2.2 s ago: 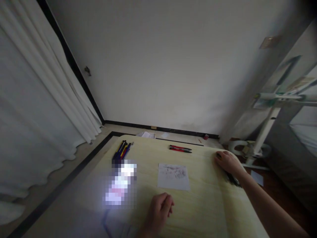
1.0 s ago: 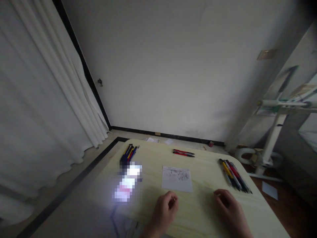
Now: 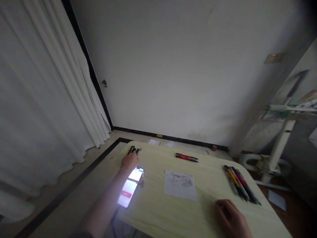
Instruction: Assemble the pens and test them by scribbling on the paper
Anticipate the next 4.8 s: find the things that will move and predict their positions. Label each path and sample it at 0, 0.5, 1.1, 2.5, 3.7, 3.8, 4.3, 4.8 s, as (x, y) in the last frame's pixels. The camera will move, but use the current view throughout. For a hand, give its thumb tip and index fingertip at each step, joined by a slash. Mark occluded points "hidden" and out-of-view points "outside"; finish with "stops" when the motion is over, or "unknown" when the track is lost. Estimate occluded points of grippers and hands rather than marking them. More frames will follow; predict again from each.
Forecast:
slim silver-grey pen: (138, 153) (137, 151) (166, 183) (154, 227) (156, 237) (156, 237) stops
left hand: (138, 158)/(136, 160) (138, 157)/(138, 158) (172, 184)/(171, 189) outside/(153, 236) outside/(155, 234) stops
right hand: (217, 209)/(216, 206) (218, 207)/(216, 206) (220, 208)/(216, 204) (140, 188)/(138, 186) stops

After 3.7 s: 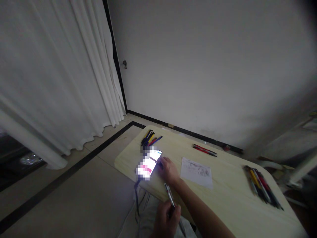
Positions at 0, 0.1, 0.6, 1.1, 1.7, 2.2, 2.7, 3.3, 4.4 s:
slim silver-grey pen: (174, 207) (174, 207) (173, 207) (173, 208) (173, 207) (172, 197) (175, 193) (178, 189) (200, 188)
left hand: (178, 208)/(175, 204) (177, 208)/(175, 204) (177, 209)/(173, 203) (177, 207)/(173, 203) (176, 207)/(173, 203) (176, 197)/(173, 196) unknown
right hand: (160, 166)/(158, 164) (160, 166)/(158, 164) (160, 165)/(158, 163) (161, 165)/(159, 163) (161, 166)/(159, 161) (177, 162)/(175, 156) (164, 165)/(163, 160) (162, 162)/(161, 161) (220, 193)/(218, 210)

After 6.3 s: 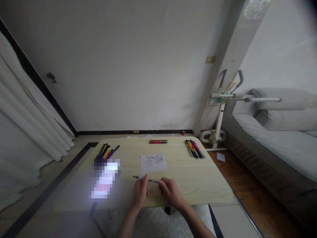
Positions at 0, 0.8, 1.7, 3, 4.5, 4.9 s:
right hand: (160, 181)/(161, 191) (159, 183)/(160, 192) (157, 178)/(156, 191) (154, 186)/(155, 193) (158, 184)/(162, 194) (156, 187)/(161, 198)

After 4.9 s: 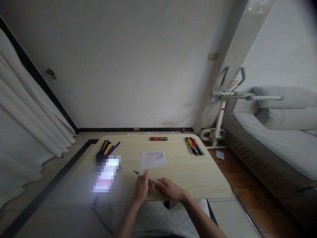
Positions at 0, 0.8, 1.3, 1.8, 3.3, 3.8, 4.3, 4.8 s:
right hand: (156, 182)/(161, 192) (155, 181)/(158, 184) (158, 177)/(156, 186) (161, 178)/(160, 187) stops

